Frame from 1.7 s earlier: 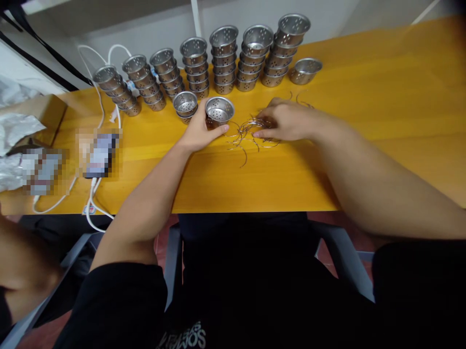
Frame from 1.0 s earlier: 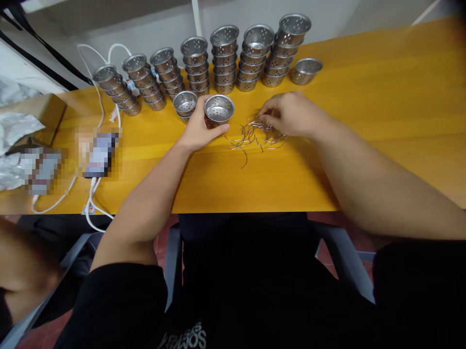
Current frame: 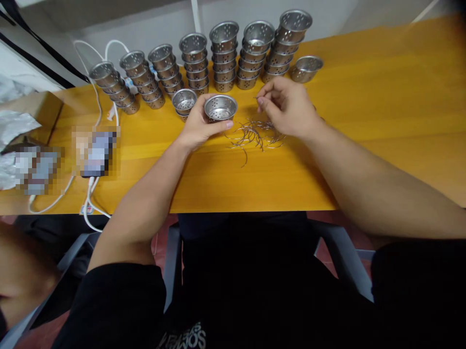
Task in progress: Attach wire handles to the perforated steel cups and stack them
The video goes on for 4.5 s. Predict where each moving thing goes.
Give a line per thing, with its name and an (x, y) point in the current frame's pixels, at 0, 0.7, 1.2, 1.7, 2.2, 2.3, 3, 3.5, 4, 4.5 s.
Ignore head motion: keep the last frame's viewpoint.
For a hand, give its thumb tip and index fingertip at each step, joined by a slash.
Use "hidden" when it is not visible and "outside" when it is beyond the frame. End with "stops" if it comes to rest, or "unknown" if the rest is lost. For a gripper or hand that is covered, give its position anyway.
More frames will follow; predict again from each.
perforated steel cup: (220, 110) (220, 109) (231, 119) (234, 122) (235, 123) (231, 121) (229, 120) (228, 115) (226, 112) (226, 111)
curved wire handle: (258, 102) (251, 107) (243, 109) (239, 116) (239, 117) (236, 115) (234, 121) (237, 112) (231, 111) (228, 111)
left hand: (230, 121)/(221, 96) (224, 127)/(220, 97) (233, 140)/(234, 109) (241, 142)/(237, 110) (244, 147)/(238, 114) (240, 137)/(235, 113) (240, 140)/(233, 111) (231, 142)/(228, 101) (235, 135)/(229, 97) (233, 133)/(229, 95)
right hand: (243, 104)/(258, 104) (234, 101)/(239, 100) (226, 107)/(232, 104) (227, 109)/(231, 110) (225, 113)/(240, 113) (226, 114)/(243, 114) (234, 127)/(243, 120) (234, 112)/(240, 107) (230, 127)/(230, 118) (228, 133)/(224, 121)

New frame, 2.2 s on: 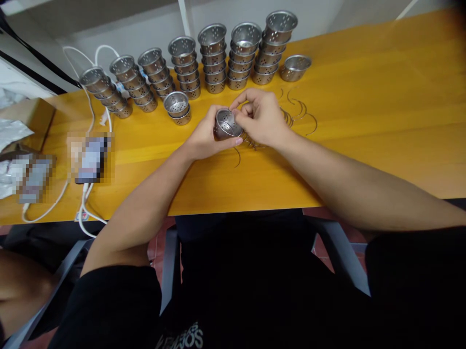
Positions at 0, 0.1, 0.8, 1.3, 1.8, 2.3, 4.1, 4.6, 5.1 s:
perforated steel cup: (227, 124) (223, 122) (221, 121) (219, 116) (218, 114) (217, 112) hidden (172, 93) (172, 93)
curved wire handle: (230, 118) (227, 117) (225, 122) (228, 113) (223, 113) (219, 112) hidden hidden hidden
left hand: (237, 148)/(230, 115) (232, 138)/(228, 115) (233, 141)/(225, 113) (224, 143)/(220, 103) (228, 136)/(220, 99) (225, 134)/(220, 96) unknown
right hand: (217, 115)/(232, 114) (216, 116)/(234, 115) (224, 129)/(235, 121) (224, 114)/(230, 108) (221, 128)/(222, 120) (220, 135)/(216, 123) (227, 113)/(227, 105) (309, 63)/(308, 43) unknown

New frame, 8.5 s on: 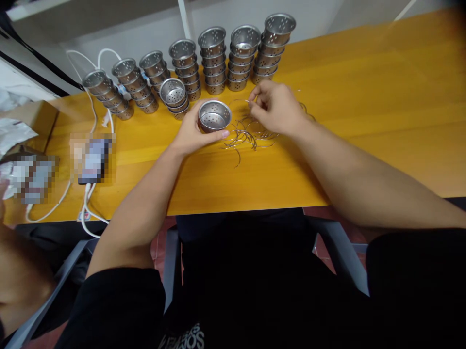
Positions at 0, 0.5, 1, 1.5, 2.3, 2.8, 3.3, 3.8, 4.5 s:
perforated steel cup: (214, 117) (221, 124) (217, 117) (222, 117) (218, 117) (221, 118) (218, 115) (217, 114) (211, 106)
curved wire handle: (248, 102) (235, 113) (242, 98) (230, 108) (227, 114) (224, 119) (227, 110) (222, 112) (212, 105)
left hand: (223, 142)/(217, 103) (227, 149)/(224, 117) (227, 140)/(218, 102) (232, 143)/(221, 106) (225, 132)/(224, 110) (231, 139)/(225, 108) (225, 138)/(222, 105) (221, 137)/(218, 101) (219, 131)/(208, 90)
right hand: (242, 110)/(250, 105) (226, 119)/(236, 119) (230, 99)/(241, 103) (218, 112)/(230, 112) (217, 118)/(232, 113) (215, 126)/(235, 116) (223, 109)/(229, 105) (222, 127)/(224, 117) (225, 123)/(220, 98)

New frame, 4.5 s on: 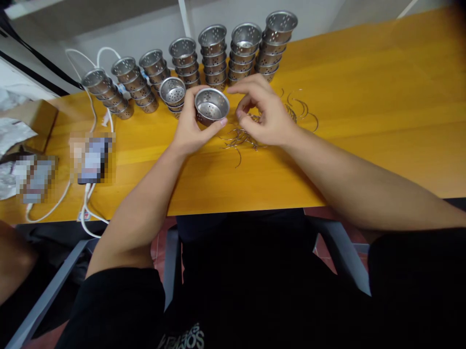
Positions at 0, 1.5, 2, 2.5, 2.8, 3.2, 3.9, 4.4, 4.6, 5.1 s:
perforated steel cup: (211, 106) (169, 87) (170, 89) (158, 89) stops
left hand: (219, 130)/(208, 89) (181, 96)/(183, 95) (183, 100)/(182, 88) (171, 97)/(160, 67) (208, 106)/(204, 86) (221, 129)/(218, 126) (202, 122)/(203, 113) (199, 120)/(199, 112) (202, 120)/(200, 113) (209, 121)/(205, 114)
right hand: (225, 123)/(221, 98) (226, 124)/(227, 113) (225, 127)/(226, 116) (226, 129)/(226, 118) (226, 122)/(229, 113) (256, 89)/(257, 75) (282, 42)/(285, 35) (277, 54)/(293, 39) stops

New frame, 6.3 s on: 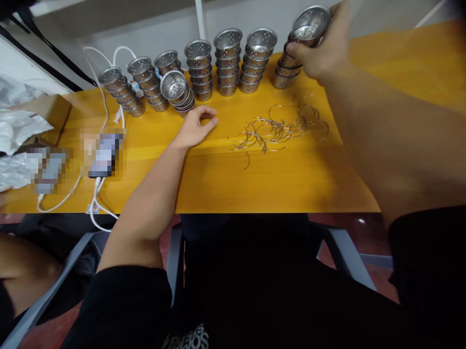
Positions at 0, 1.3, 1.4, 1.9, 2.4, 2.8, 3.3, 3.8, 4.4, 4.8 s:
perforated steel cup: (311, 25) (256, 77) (239, 107) (228, 113) (219, 109) (220, 110) (220, 111) (219, 111) (217, 110) (221, 107)
curved wire handle: hidden hidden hidden hidden hidden hidden hidden (246, 128) (249, 119) (247, 101)
left hand: (217, 123)/(215, 115) (230, 128)/(223, 103) (236, 134)/(228, 99) (232, 135)/(225, 104) (232, 121)/(217, 97) (233, 125)/(218, 98) (232, 123)/(220, 97) (232, 121)/(221, 97) (232, 128)/(216, 98) (230, 126)/(218, 93)
right hand: (298, 61)/(323, 18) (247, 101)/(253, 67) (235, 124)/(234, 97) (237, 129)/(237, 117) (245, 133)/(247, 134) (244, 133)/(247, 131) (247, 133)/(247, 131) (246, 128)/(245, 129) (251, 122)/(246, 123) (237, 108)/(244, 106)

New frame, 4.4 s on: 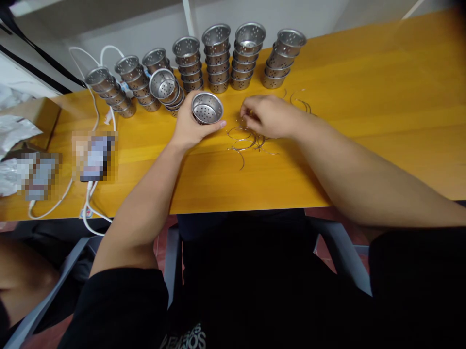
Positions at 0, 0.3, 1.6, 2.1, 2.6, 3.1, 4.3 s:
perforated steel cup: (207, 109) (212, 106) (215, 113) (223, 119) (225, 120) (225, 120) (221, 120)
curved wire handle: (242, 116) (238, 98) (232, 103) (229, 108) (228, 113) (228, 114) (224, 119)
left hand: (225, 126)/(208, 96) (223, 125)/(210, 91) (228, 134)/(216, 101) (238, 139)/(224, 103) (237, 143)/(224, 108) (237, 144)/(225, 108) (233, 137)/(223, 108)
right hand: (244, 119)/(239, 121) (228, 106)/(236, 104) (222, 105)/(236, 108) (217, 109)/(232, 111) (216, 110)/(233, 111) (216, 111)/(232, 111) (211, 128)/(234, 118)

